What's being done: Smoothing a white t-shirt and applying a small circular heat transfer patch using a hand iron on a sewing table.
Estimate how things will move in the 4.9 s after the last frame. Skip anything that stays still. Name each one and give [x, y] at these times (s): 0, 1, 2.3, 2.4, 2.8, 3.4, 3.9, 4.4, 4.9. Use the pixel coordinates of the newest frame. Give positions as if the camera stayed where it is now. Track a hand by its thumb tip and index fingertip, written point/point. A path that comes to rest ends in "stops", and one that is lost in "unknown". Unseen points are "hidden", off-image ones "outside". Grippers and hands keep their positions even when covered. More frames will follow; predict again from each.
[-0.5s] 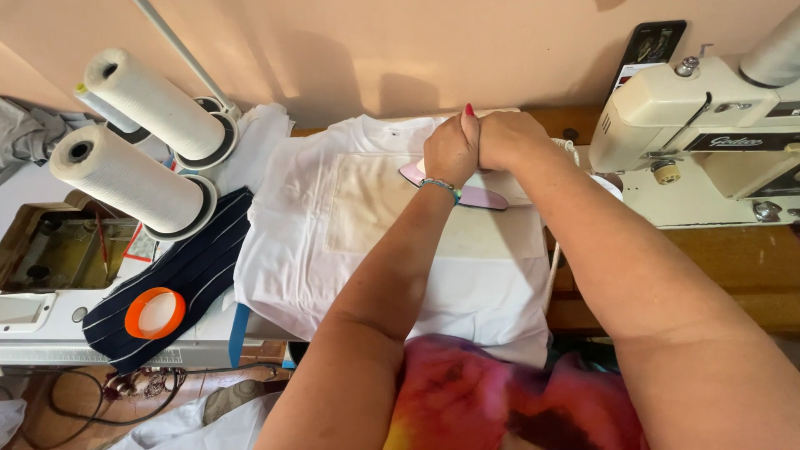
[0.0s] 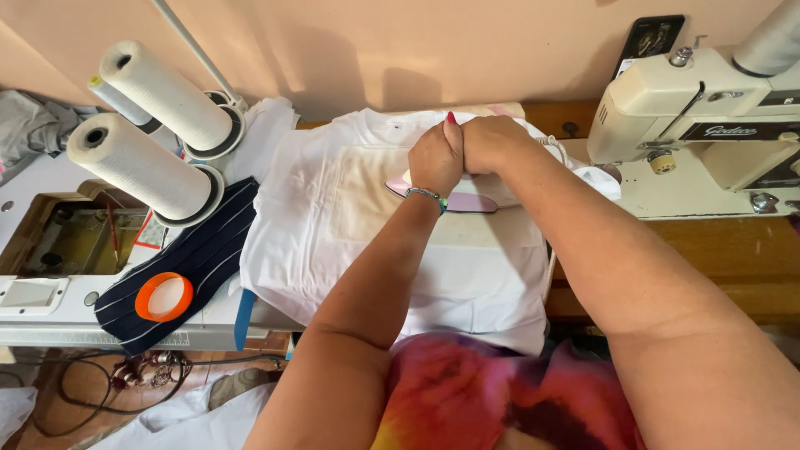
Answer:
pink and white hand iron: [465, 189] [500, 198] [486, 215] [492, 219] [503, 196] [464, 171] [459, 203] [491, 214] [495, 180]
left hand: [452, 118]/[458, 143] [494, 127]/[497, 150] [466, 144]/[472, 166] [473, 146]/[479, 167] [499, 122]/[499, 144] [459, 99]/[463, 123] [441, 132]/[449, 152] [481, 144]/[484, 164] [492, 109]/[491, 131]
right hand: [462, 159]/[463, 157] [503, 167]/[509, 169] [487, 182]/[495, 179] [495, 185]/[502, 181] [506, 159]/[511, 165] [465, 131]/[470, 140] [458, 175]/[460, 174] [491, 185]/[493, 184] [501, 135]/[501, 154]

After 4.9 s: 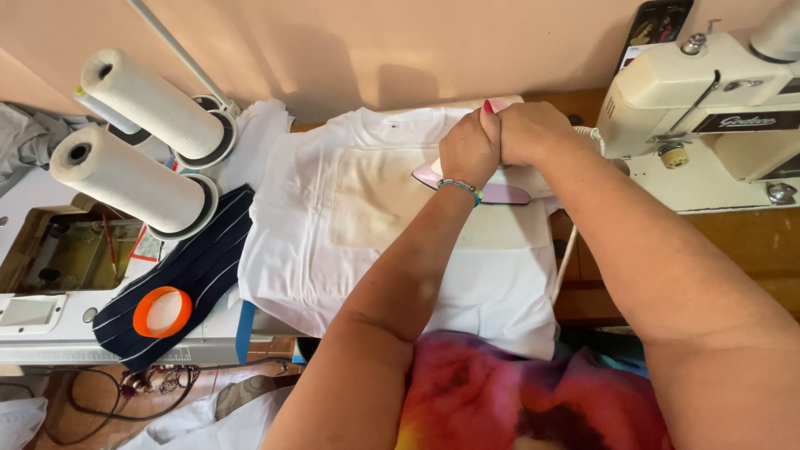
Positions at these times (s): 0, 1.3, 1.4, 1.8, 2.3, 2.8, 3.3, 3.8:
pink and white hand iron: [498, 180] [493, 222] [502, 221] [510, 187] [470, 172] [464, 206] [500, 220] [508, 180]
left hand: [492, 105]/[492, 128] [471, 151]/[475, 170] [484, 148]/[485, 168] [504, 113]/[502, 135] [461, 100]/[465, 123] [443, 140]/[447, 156] [482, 146]/[485, 164] [496, 109]/[498, 129]
right hand: [503, 134]/[503, 153] [488, 178]/[492, 188] [497, 173]/[500, 184] [513, 143]/[517, 155] [472, 135]/[477, 145] [463, 170]/[467, 177] [500, 185]/[502, 188] [508, 140]/[512, 151]

